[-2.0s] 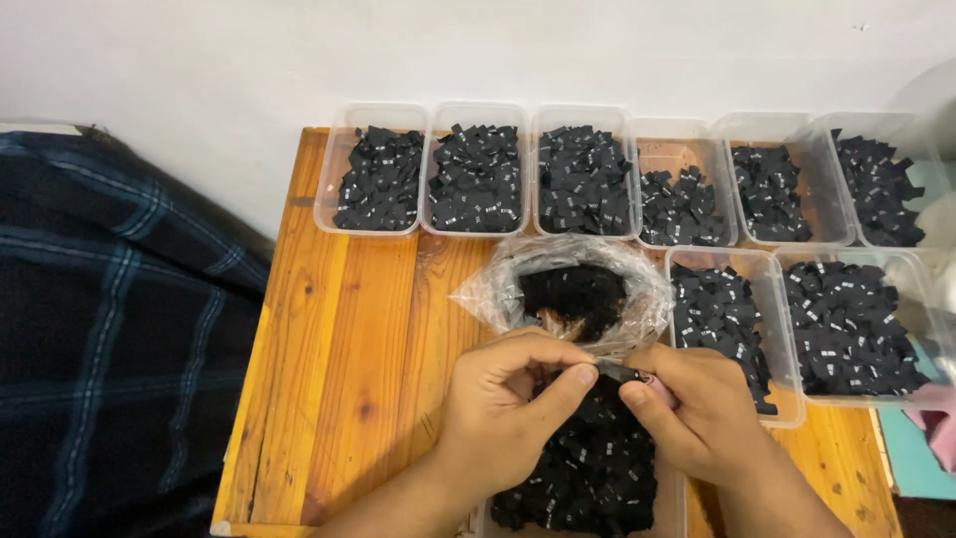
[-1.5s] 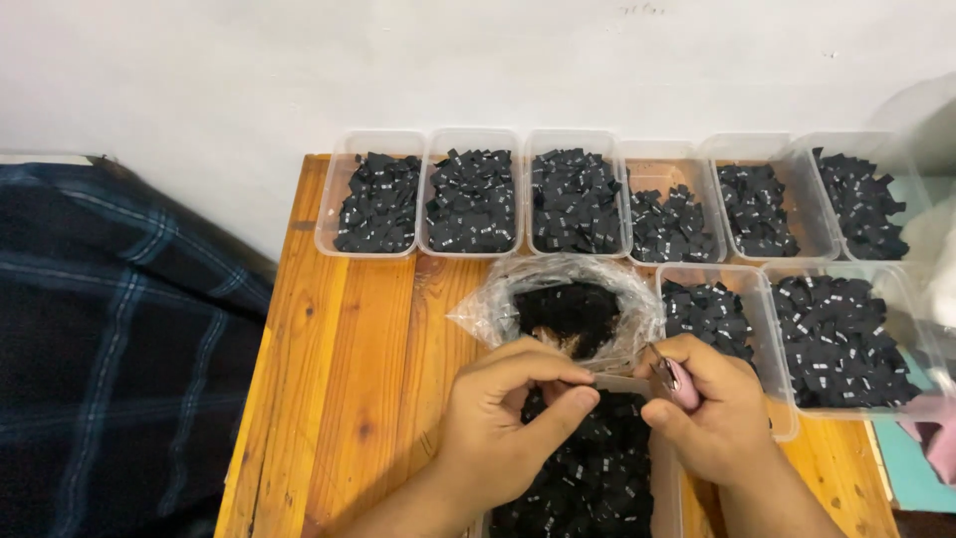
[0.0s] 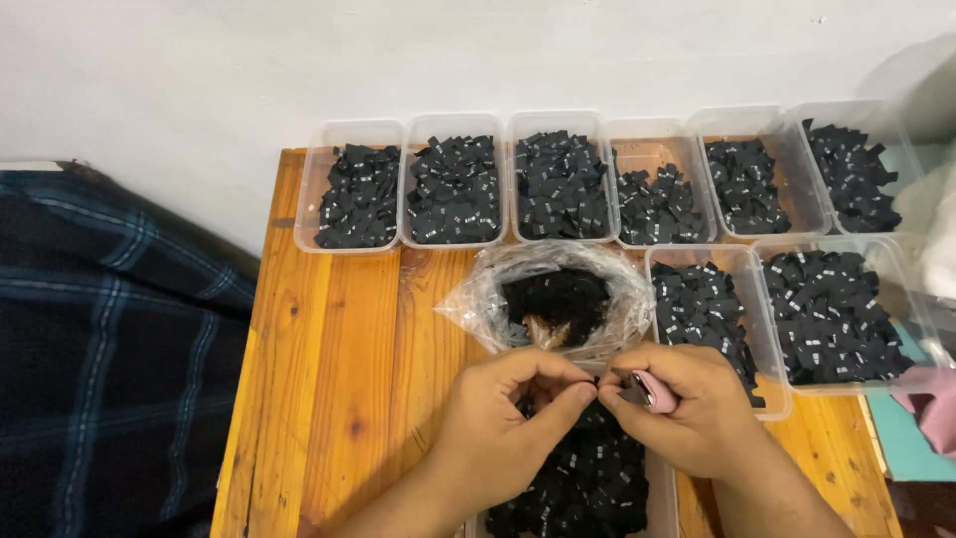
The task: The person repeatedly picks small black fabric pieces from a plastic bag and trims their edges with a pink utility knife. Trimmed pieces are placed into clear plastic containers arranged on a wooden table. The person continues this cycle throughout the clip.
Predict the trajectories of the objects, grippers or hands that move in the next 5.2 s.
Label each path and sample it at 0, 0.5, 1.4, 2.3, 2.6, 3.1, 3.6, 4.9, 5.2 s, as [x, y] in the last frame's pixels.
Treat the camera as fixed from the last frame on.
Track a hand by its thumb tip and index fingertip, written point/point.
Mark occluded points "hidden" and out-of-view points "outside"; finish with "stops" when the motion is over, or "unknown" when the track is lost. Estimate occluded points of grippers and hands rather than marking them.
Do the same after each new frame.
pink-handled thread snips: [651, 390] [650, 380] [660, 387] [665, 381] [671, 376] [668, 367] [631, 370] [623, 373] [622, 373]
small black fabric label: [595, 383] [591, 369] [599, 387] [600, 383] [601, 383] [566, 353] [557, 351] [565, 357] [565, 361]
left hand: [590, 390]/[592, 383] [589, 379]/[591, 370] [596, 396]/[595, 387] [597, 394]/[598, 393] [593, 391]/[592, 391] [562, 367]/[560, 359] [555, 361]/[558, 352] [561, 365]/[568, 354] [558, 367]/[569, 356]
right hand: [600, 391]/[610, 386] [609, 373]/[609, 376] [610, 387]/[606, 379] [613, 386]/[610, 381] [619, 375]/[619, 383] [630, 377]/[618, 359] [636, 384]/[609, 367] [621, 381]/[606, 385] [620, 381]/[606, 385]

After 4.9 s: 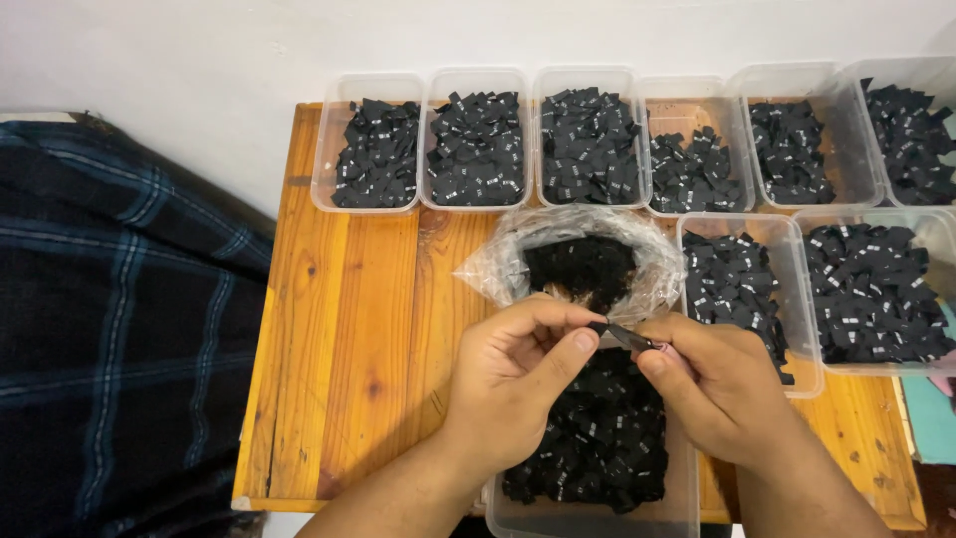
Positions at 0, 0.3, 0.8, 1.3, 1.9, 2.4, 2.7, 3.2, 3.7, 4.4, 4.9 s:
left hand: [592, 335]/[601, 324] [590, 337]/[602, 326] [596, 340]/[601, 329] [596, 340]/[596, 333] [597, 341]/[594, 342] [594, 338]/[595, 338] [597, 340]/[602, 336] [599, 343]/[601, 339] [601, 344]/[600, 344] [604, 349]/[605, 345] [605, 352]/[607, 348]

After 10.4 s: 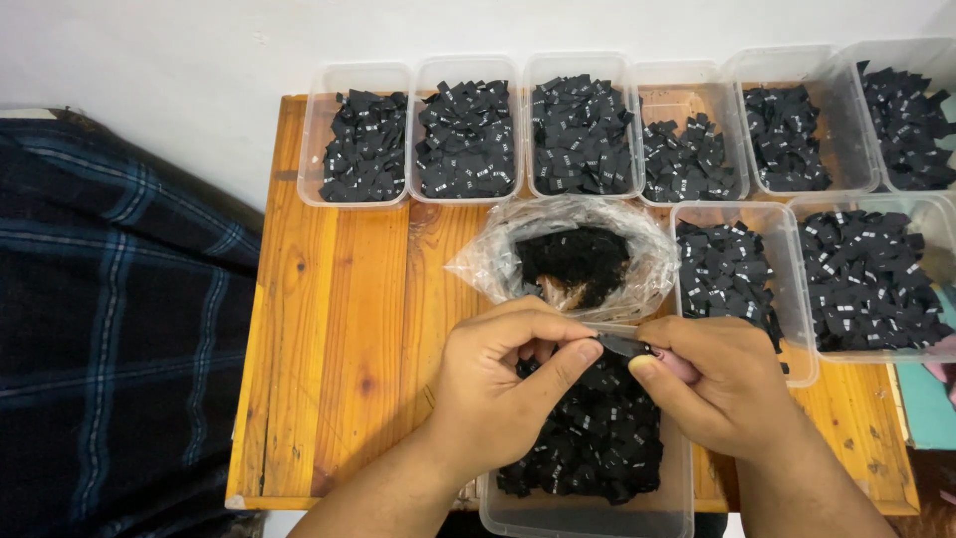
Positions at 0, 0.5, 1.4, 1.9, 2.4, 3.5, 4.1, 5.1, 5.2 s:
pink-handled thread snips: [651, 351] [652, 350] [653, 351] [651, 355] [651, 356] [648, 361] [647, 361] [665, 336] [668, 334]
left hand: [596, 344]/[597, 344] [594, 346]/[595, 340] [597, 349]/[598, 342] [602, 355]/[600, 352] [602, 357]/[601, 353] [603, 360]/[598, 357] [600, 359]/[600, 359] [586, 339]/[592, 315] [585, 338]/[588, 314]
right hand: [639, 356]/[641, 363] [643, 358]/[640, 357] [644, 358]/[640, 360] [642, 360]/[645, 364] [639, 361]/[641, 364] [633, 368]/[633, 365] [633, 369]/[636, 369] [659, 349]/[642, 330] [660, 346]/[642, 327]

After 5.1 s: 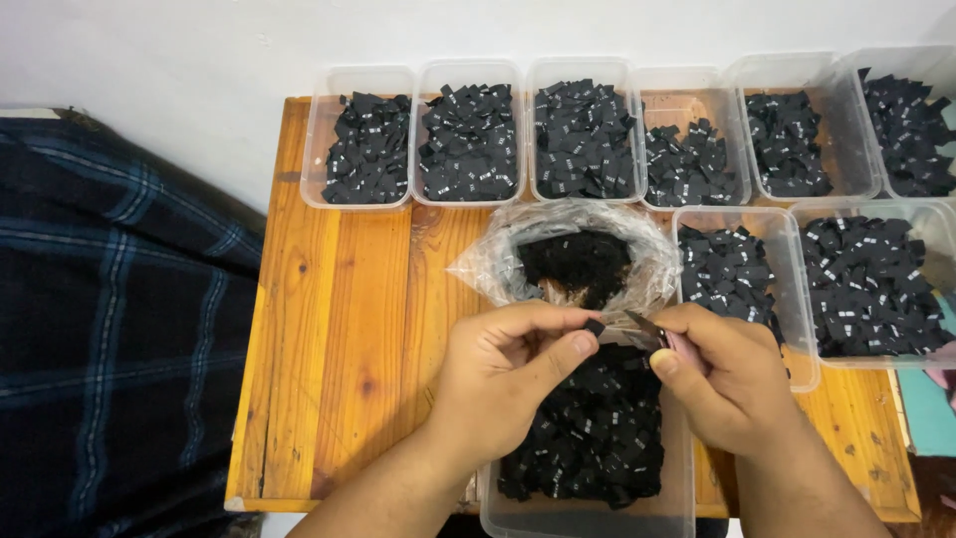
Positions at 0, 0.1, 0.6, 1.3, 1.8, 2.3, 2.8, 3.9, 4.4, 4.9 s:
pink-handled thread snips: [668, 339] [670, 337] [689, 345] [697, 345] outside outside [763, 254] [714, 323] [700, 341] [707, 345]
small black fabric label: [593, 326] [593, 324] [619, 341] [641, 343] hidden hidden hidden hidden hidden hidden
left hand: [590, 342]/[595, 317] [589, 341]/[591, 316] [605, 358]/[605, 303] [579, 303]/[582, 269] [612, 356]/[615, 325] [557, 356]/[606, 351] [562, 380]/[570, 393] [611, 350]/[621, 330] [619, 344]/[611, 258] [623, 351]/[624, 319]
right hand: [661, 352]/[644, 333] [663, 349]/[645, 330] [649, 360]/[648, 327] [651, 344]/[660, 340] [949, 176]/[945, 185] [946, 165]/[951, 145] [715, 239]/[701, 217] [656, 313]/[647, 294] [631, 340]/[633, 318] [641, 335]/[633, 319]

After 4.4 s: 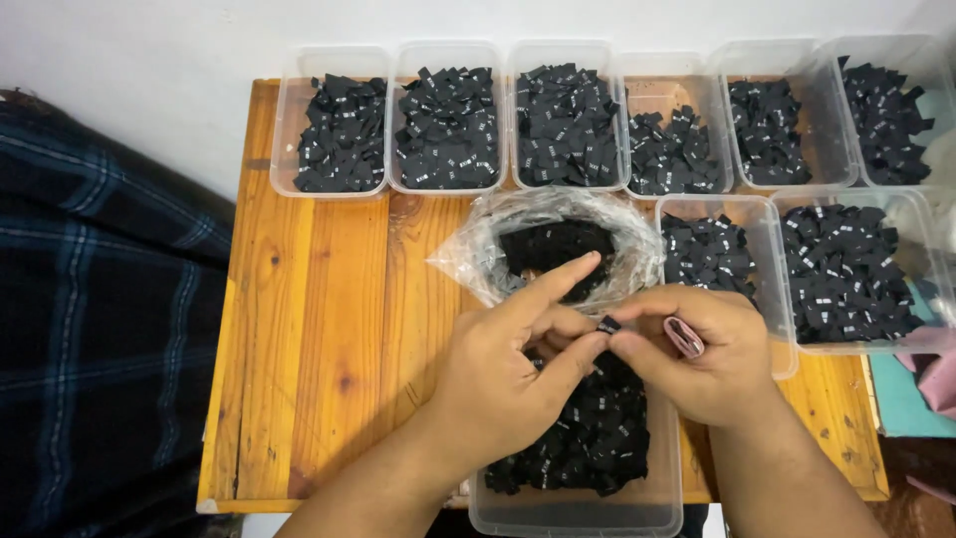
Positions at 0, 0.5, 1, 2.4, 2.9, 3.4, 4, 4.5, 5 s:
pink-handled thread snips: [683, 336] [689, 340] [696, 327] [618, 325] [618, 328] [626, 314] [673, 327] stops
small black fabric label: [608, 324] [614, 339] [611, 322] [577, 309] [580, 312] [581, 309] [603, 322] [607, 327] [610, 330]
left hand: [602, 342]/[594, 254] [606, 349]/[607, 316] [608, 340]/[590, 305] [576, 316]/[583, 312] [577, 318]/[582, 317] [577, 315]/[582, 300] [591, 335]/[588, 319] [597, 333]/[601, 316] [605, 341]/[609, 324]
right hand: [614, 336]/[616, 314] [624, 330]/[616, 315] [625, 319]/[626, 316] [615, 337]/[596, 327] [615, 340]/[597, 339] [632, 326]/[614, 342] [615, 331]/[621, 325] [618, 332]/[621, 334] [618, 336]/[619, 333]

